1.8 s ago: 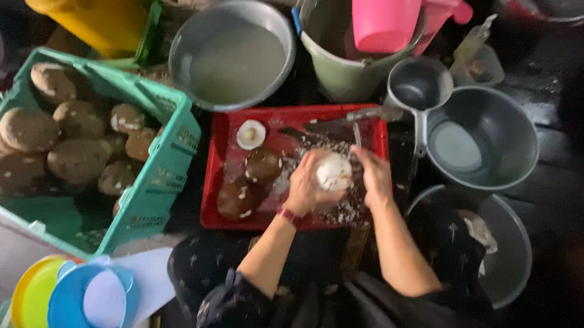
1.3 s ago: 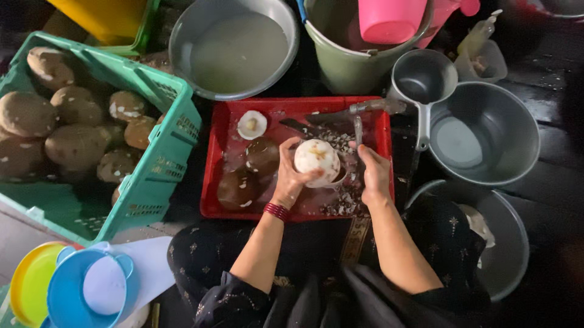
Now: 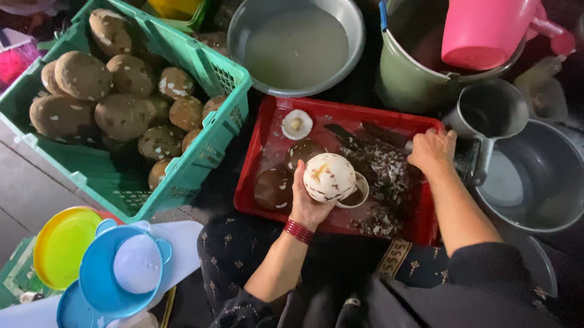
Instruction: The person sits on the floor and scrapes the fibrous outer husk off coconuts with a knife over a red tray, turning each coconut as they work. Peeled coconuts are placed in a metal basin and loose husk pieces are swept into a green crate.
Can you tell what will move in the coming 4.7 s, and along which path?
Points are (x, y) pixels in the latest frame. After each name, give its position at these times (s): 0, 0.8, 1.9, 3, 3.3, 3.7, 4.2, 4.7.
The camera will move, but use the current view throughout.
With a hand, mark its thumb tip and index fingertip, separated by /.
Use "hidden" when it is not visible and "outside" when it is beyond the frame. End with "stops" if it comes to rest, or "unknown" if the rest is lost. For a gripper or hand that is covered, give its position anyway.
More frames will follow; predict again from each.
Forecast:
peeled white coconut: (328, 178) (324, 164) (316, 165) (327, 168) (323, 165) (353, 168) (345, 180) (347, 179)
large knife: (403, 143) (353, 196) (364, 195) (378, 201) (419, 186) (435, 193) stops
left hand: (300, 161)/(330, 156) (301, 164)/(325, 148) (287, 153)/(315, 146) (312, 171)/(322, 149) (320, 173)/(312, 144) (347, 177)/(328, 158) (320, 184)/(325, 165) (327, 181)/(327, 165)
right hand: (414, 159)/(420, 149) (350, 207)/(355, 202) (358, 202)/(357, 199) (361, 192)/(354, 189) (398, 182)/(400, 173) (351, 193)/(371, 152) (379, 172)/(370, 146) (369, 190)/(362, 154)

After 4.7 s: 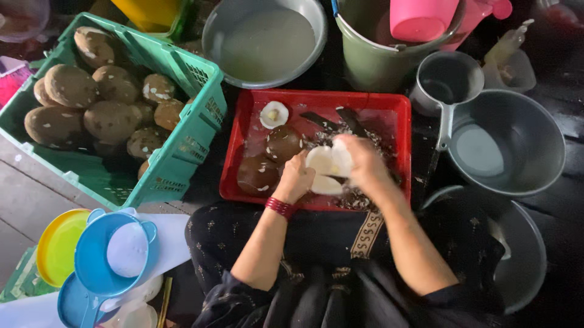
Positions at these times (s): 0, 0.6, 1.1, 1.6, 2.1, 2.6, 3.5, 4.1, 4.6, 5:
peeled white coconut: (328, 164) (337, 152) (339, 166) (327, 155) (332, 161) (333, 155) (352, 151) (336, 173) (325, 146) (294, 56)
left hand: (312, 170)/(311, 155) (314, 163)/(306, 140) (325, 160)/(320, 146) (301, 146)/(293, 142) (314, 153)/(309, 147) (342, 170)/(309, 152) (314, 165)/(299, 152) (320, 179)/(324, 154) (321, 153)/(310, 132) (287, 89)/(277, 90)
right hand: (349, 171)/(338, 137) (362, 158)/(364, 125) (352, 162)/(347, 144) (355, 154)/(363, 131) (353, 151)/(356, 132) (356, 151)/(362, 133) (380, 142)/(383, 133) (339, 163)/(342, 155) (324, 139)/(325, 130) (295, 48)/(299, 38)

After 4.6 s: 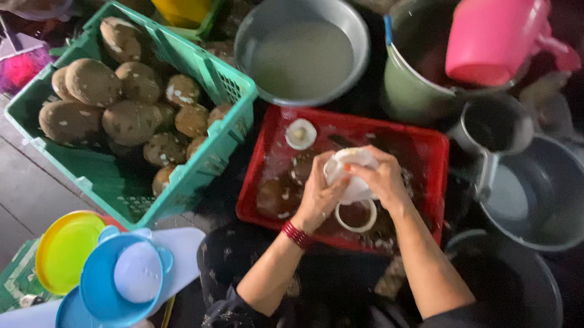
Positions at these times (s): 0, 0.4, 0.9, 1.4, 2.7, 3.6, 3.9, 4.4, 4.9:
peeled white coconut: (350, 172) (326, 71) (311, 84) (306, 89) (329, 93) (505, 285) hidden hidden hidden
left hand: (345, 180)/(335, 155) (315, 104)/(303, 102) (324, 93)/(320, 93) (293, 76)/(299, 64) (306, 117)/(294, 103) (286, 153)/(282, 139) (290, 161)/(287, 149) (224, 80)/(204, 65) (149, 113)/(91, 108)
right hand: (350, 165)/(351, 155) (329, 62)/(335, 52) (305, 93)/(316, 64) (302, 83)/(301, 61) (346, 91)/(345, 70) (521, 276)/(535, 282) (472, 184)/(477, 172) (328, 162)/(323, 150) (364, 167)/(360, 157)

